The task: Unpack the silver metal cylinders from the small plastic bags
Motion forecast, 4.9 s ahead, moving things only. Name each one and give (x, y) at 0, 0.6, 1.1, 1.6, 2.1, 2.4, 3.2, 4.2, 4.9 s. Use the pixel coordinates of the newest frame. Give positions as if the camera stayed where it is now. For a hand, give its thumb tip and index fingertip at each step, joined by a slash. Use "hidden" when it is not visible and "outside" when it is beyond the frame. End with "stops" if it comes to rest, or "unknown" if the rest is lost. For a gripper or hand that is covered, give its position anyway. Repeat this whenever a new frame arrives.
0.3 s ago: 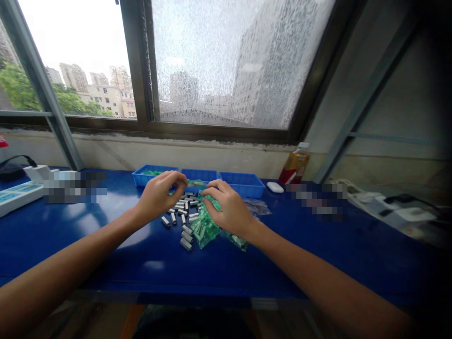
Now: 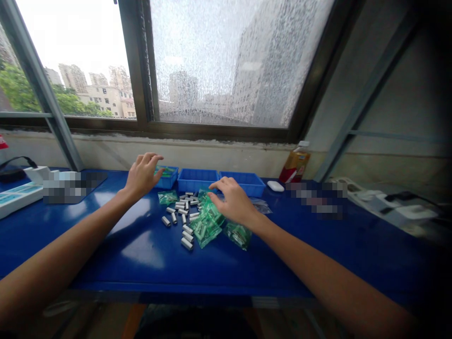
small clear plastic bag: hidden hidden (232, 201) (233, 194) (201, 193) (199, 189) (198, 193) stops
left hand: (164, 169)/(164, 160) (207, 221)/(214, 208) (202, 219)/(208, 212) (202, 219)/(208, 212) (195, 184)/(197, 195) (195, 188)/(193, 183) (193, 183)/(201, 197) (198, 203)/(199, 202) (195, 195)/(194, 195)
right hand: (212, 193)/(211, 190) (233, 200)/(227, 196) (232, 199)/(231, 202) (231, 190)/(229, 194) (211, 195)/(208, 197) (206, 199)/(202, 200) (208, 195)/(205, 196) (207, 199)/(205, 196) (204, 194)/(202, 193)

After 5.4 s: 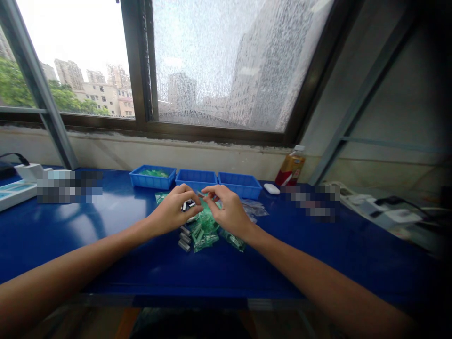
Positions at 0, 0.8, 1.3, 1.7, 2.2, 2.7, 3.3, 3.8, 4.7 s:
small green plastic bag: (160, 198) (160, 198) (160, 198) (160, 198) (168, 199) (166, 197) (203, 190) (195, 186) (194, 190)
small clear plastic bag: (200, 195) (202, 195) (201, 202) (200, 197) (260, 163) hidden hidden hidden hidden
left hand: (201, 205)/(199, 207) (194, 196)/(194, 198) (197, 193)/(194, 204) (195, 197)/(195, 202) (170, 190)/(170, 190) (166, 185)/(168, 183) (204, 208)/(202, 213) (190, 188)/(192, 193) (187, 185)/(189, 198)
right hand: (206, 198)/(202, 194) (206, 191)/(202, 204) (210, 203)/(196, 198) (207, 196)/(204, 195) (259, 165)/(257, 165) (225, 182)/(224, 184) (203, 192)/(200, 200) (202, 204)/(196, 196) (204, 199)/(198, 199)

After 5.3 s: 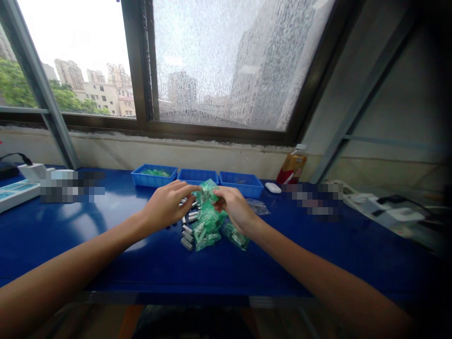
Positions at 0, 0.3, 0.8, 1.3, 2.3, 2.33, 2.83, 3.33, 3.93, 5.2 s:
small green plastic bag: (206, 192) (198, 190) (201, 190) (198, 190) (160, 172) stops
small clear plastic bag: hidden hidden hidden hidden hidden hidden (233, 199) (204, 196) (203, 191) (197, 195)
left hand: (193, 197)/(200, 191) (192, 182)/(195, 198) (191, 191)/(194, 191) (191, 186)/(195, 196) (161, 172)/(159, 174) (164, 174)/(160, 174) (187, 197)/(188, 182) (200, 187)/(204, 205) (200, 202)/(202, 203) unknown
right hand: (213, 188)/(209, 201) (209, 197)/(196, 188) (211, 186)/(205, 196) (208, 198)/(201, 194) (243, 192)/(241, 188) (245, 193)/(243, 189) (236, 195)/(235, 197) (211, 199)/(209, 202) (205, 198)/(199, 203) (208, 201)/(204, 199)

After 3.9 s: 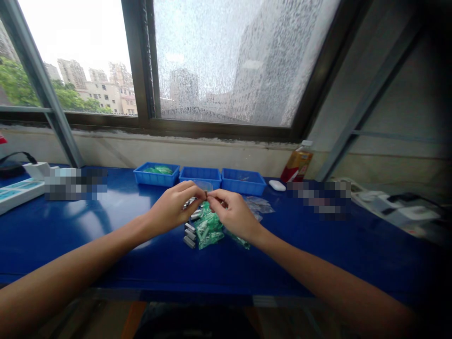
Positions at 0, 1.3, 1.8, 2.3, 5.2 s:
small clear plastic bag: (206, 189) (200, 194) (201, 196) (201, 194) (226, 195)
right hand: (208, 196)/(202, 202) (211, 200)/(207, 197) (212, 200)/(207, 197) (211, 195)/(208, 194) (226, 192)/(230, 193)

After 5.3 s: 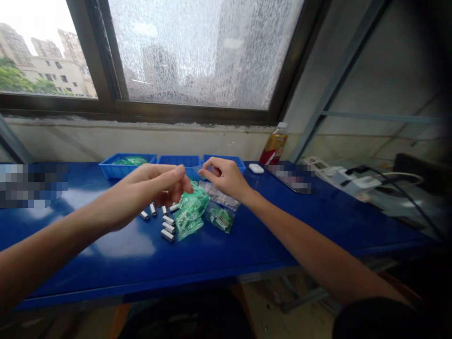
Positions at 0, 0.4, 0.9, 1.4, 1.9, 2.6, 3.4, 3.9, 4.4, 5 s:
small clear plastic bag: (196, 173) (186, 185) (185, 180) (188, 183) (188, 184) (185, 175) (186, 182) (228, 148) hidden hidden
small clear plastic bag: hidden hidden hidden hidden hidden hidden hidden hidden (211, 188) (186, 181)
right hand: (201, 173)/(205, 175) (189, 189)/(185, 188) (190, 185)/(190, 187) (191, 185)/(192, 186) (197, 187)/(189, 184) (187, 181)/(191, 184) (190, 184)/(187, 186) (223, 151)/(225, 151) (215, 193)/(209, 190) (195, 182)/(187, 184)

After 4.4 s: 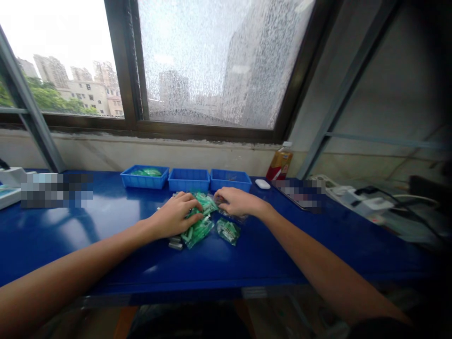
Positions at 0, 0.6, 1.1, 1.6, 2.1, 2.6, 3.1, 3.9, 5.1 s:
small clear plastic bag: (218, 201) (197, 192) (198, 193) (200, 191) (197, 191) (194, 190) (200, 193) hidden hidden
silver metal cylinder: hidden hidden hidden hidden hidden hidden hidden (175, 194) (190, 195)
left hand: (202, 216)/(203, 213) (193, 185)/(197, 192) (192, 191)/(195, 192) (198, 197)/(201, 202) (193, 191)/(194, 191) (190, 184)/(197, 197) (192, 194)/(198, 193) (171, 199)/(175, 194) (189, 199)/(190, 197)
right hand: (222, 205)/(216, 202) (206, 194)/(198, 195) (200, 191)/(199, 201) (205, 191)/(199, 191) (205, 190)/(201, 197) (204, 193)/(197, 192) (201, 189)/(199, 200) (207, 185)/(208, 183) (192, 196)/(194, 199)

